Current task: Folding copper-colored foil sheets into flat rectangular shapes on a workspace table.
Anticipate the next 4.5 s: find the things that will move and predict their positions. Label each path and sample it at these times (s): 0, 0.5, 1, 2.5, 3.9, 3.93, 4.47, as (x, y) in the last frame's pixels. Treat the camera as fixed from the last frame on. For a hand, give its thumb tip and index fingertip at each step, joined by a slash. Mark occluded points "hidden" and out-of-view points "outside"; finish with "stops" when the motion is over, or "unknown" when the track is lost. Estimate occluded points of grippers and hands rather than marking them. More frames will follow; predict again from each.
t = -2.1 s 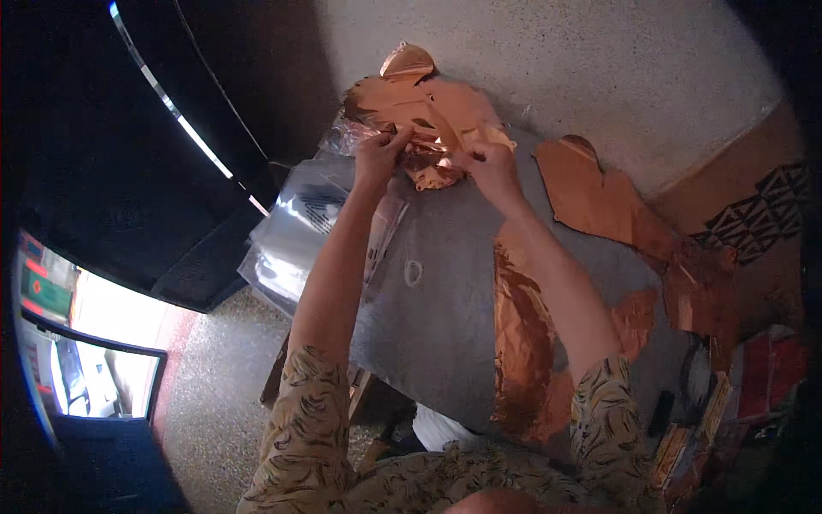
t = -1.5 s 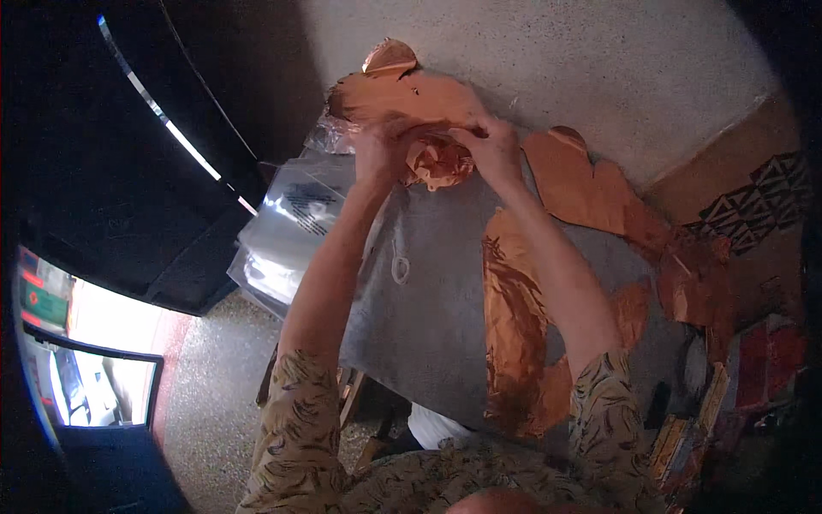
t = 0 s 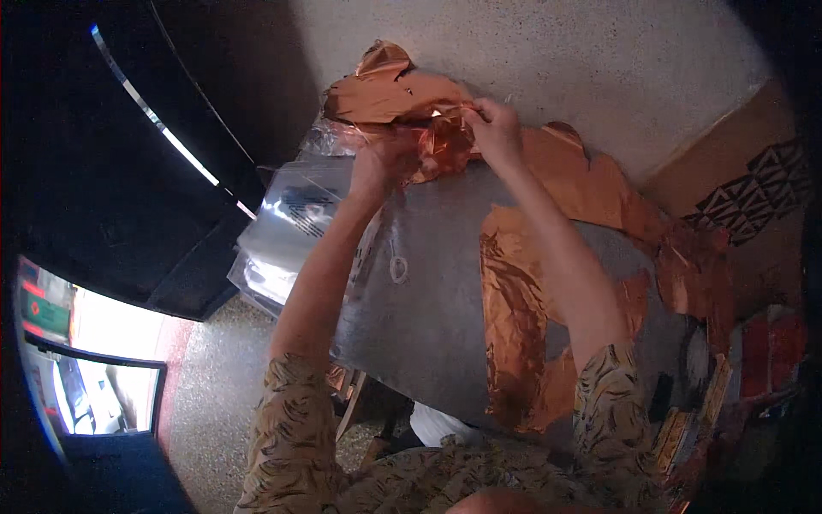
copper foil letter balloon with red tab: (414, 105) (411, 104) (413, 102) (424, 87) (662, 187) (665, 195) (628, 311)
long copper foil letter balloon: hidden hidden hidden (444, 179) (474, 174) (473, 174) (439, 164)
left hand: (409, 160)/(417, 141) (422, 146)/(410, 147) (421, 150)/(420, 147) (421, 143)/(426, 120) (446, 123)/(445, 95) (437, 125)/(434, 97) (375, 96)/(353, 89)
right hand: (465, 110)/(466, 105) (456, 132)/(449, 114) (434, 141)/(443, 131) (501, 71)/(508, 73) (760, 202)/(760, 193) (754, 210)/(755, 201) (685, 372)/(690, 361)

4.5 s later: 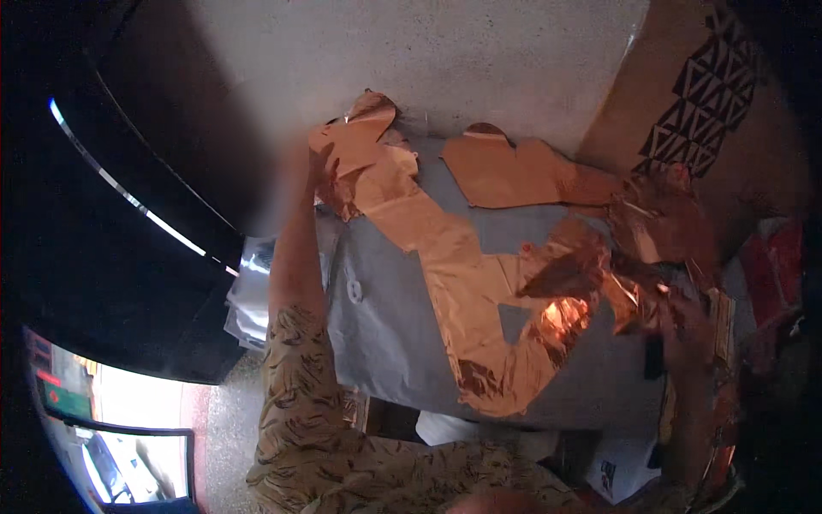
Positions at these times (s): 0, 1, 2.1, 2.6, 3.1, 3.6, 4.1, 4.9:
copper foil letter balloon with red tab: (584, 272) (593, 249) (532, 294) (521, 311) (524, 325) (529, 314) stops
long copper foil letter balloon: (385, 193) (381, 166) (364, 178) stops
left hand: (323, 148)/(304, 146) (398, 177)/(403, 179) (518, 245)/(509, 235) (481, 301)/(467, 264) (483, 322)/(469, 284) (486, 318)/(471, 281) (485, 323)/(477, 287) (494, 344)/(499, 309)
right hand: (665, 313)/(668, 301) (672, 258)/(677, 249) (526, 401)/(524, 387) (526, 328)/(534, 294) unknown

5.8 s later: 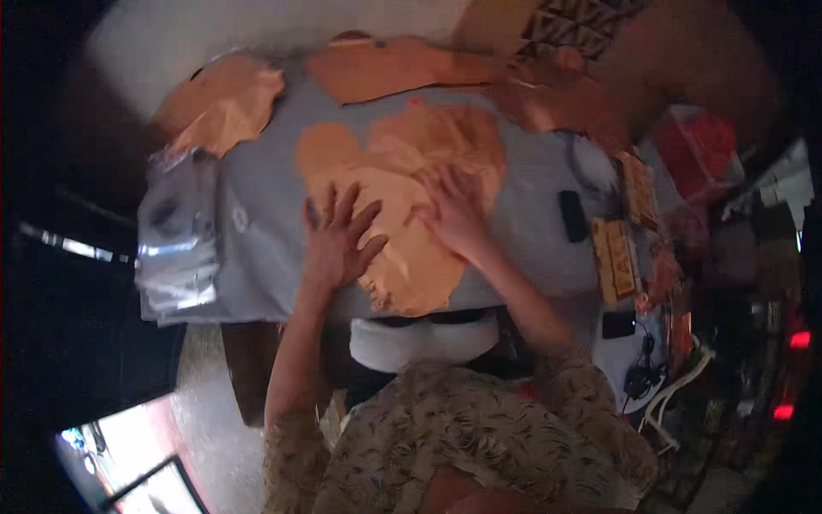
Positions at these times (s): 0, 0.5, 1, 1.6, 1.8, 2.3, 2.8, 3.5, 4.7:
copper foil letter balloon with valve stem: (392, 69) (392, 69) (407, 65) (409, 65) (434, 65) (449, 56) (411, 4) (428, 91) (440, 183)
left hand: (381, 240)/(374, 205) (356, 198)/(357, 173) (427, 79)/(424, 76) (420, 89)/(415, 85) (438, 81)/(426, 83) (443, 33)/(433, 33) outside (318, 106)/(313, 87) (377, 141)/(384, 131)
right hand: (417, 208)/(425, 170) (460, 207)/(465, 170) (511, 187)/(508, 156) (499, 149)/(495, 126) (489, 118)/(486, 96) (430, 86)/(432, 76) (435, 34)/outside (585, 37)/(575, 23) (467, 227)/(470, 194)

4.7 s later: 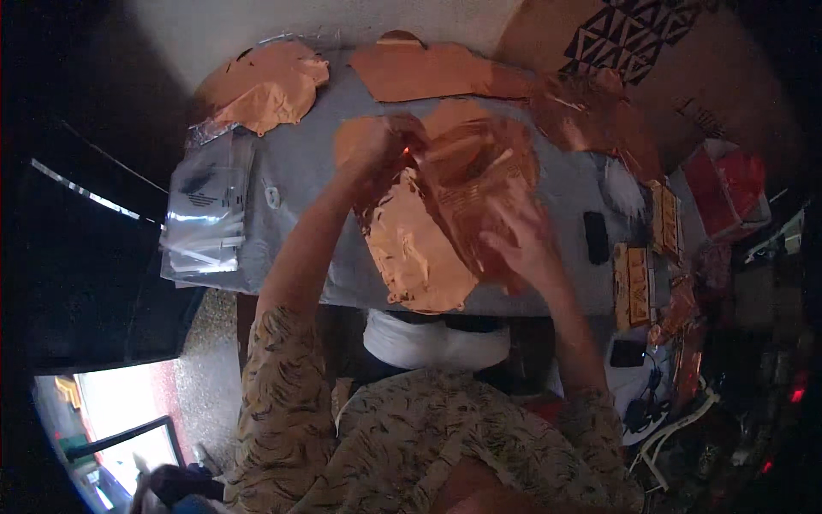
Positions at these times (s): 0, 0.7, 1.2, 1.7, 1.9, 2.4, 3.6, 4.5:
copper foil letter A balloon: (352, 141) (352, 141) (352, 141) (352, 141) (352, 141) (352, 141) (352, 141) (363, 168)
copper foil letter balloon with valve stem: (469, 186) (459, 198) (449, 194) (452, 207) (449, 206) stops
left hand: (413, 139)/(420, 130) (388, 186)/(387, 181) (407, 245)/(410, 222) (408, 247)/(410, 223) (405, 241)/(408, 217) (402, 238)/(409, 216) (404, 234)/(402, 210) (370, 179)/(357, 187)
right hand: (490, 231)/(497, 200) (461, 236)/(465, 206) (455, 210)/(458, 179) (447, 222)/(450, 188) (443, 218)/(442, 183) (441, 213)/(442, 179) (431, 217)/(438, 184) (416, 220)/(426, 185)

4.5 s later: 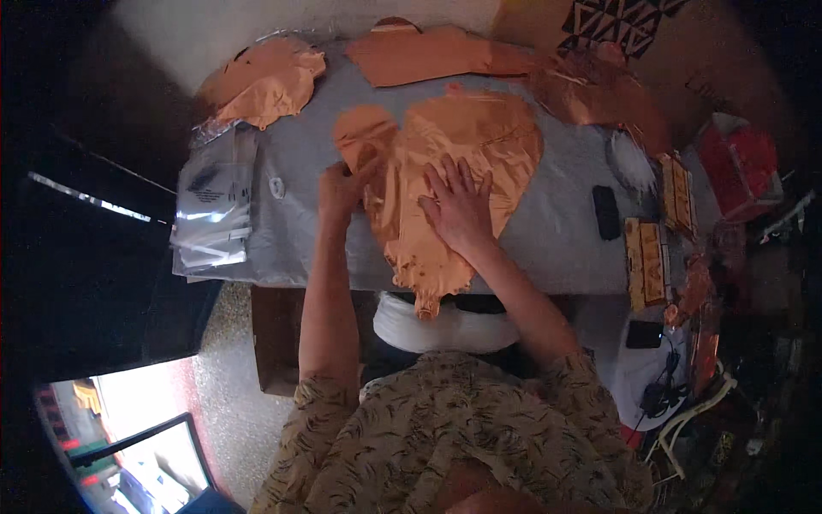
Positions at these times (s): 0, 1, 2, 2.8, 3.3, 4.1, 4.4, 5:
copper foil letter A balloon: (369, 152) (386, 139) hidden hidden hidden hidden hidden hidden
left hand: (376, 161)/(364, 171) (404, 161)/(394, 144) (440, 169)/(447, 144) (426, 170)/(432, 141) (428, 172)/(435, 144) (437, 193)/(445, 148) (436, 198)/(444, 147) unknown
right hand: (424, 200)/(432, 166) (429, 200)/(436, 166) (437, 208)/(442, 176) (438, 205)/(445, 180) (438, 205)/(445, 180) (422, 285)/(411, 256) (424, 290)/(408, 257) (434, 271)/(426, 233)

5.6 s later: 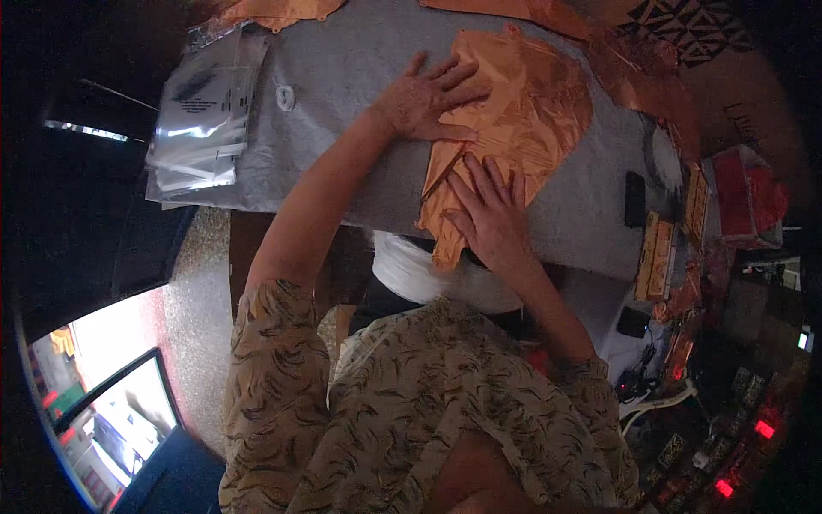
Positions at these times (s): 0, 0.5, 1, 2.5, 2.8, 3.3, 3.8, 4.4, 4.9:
right hand: (449, 214)/(454, 174) (447, 216)/(448, 173) (435, 253)/(419, 213) (475, 137)/(490, 105) (472, 139)/(489, 107) (476, 140)/(491, 107) (547, 102)/(551, 84) (569, 63)/(585, 67) (555, 49)/(574, 68)

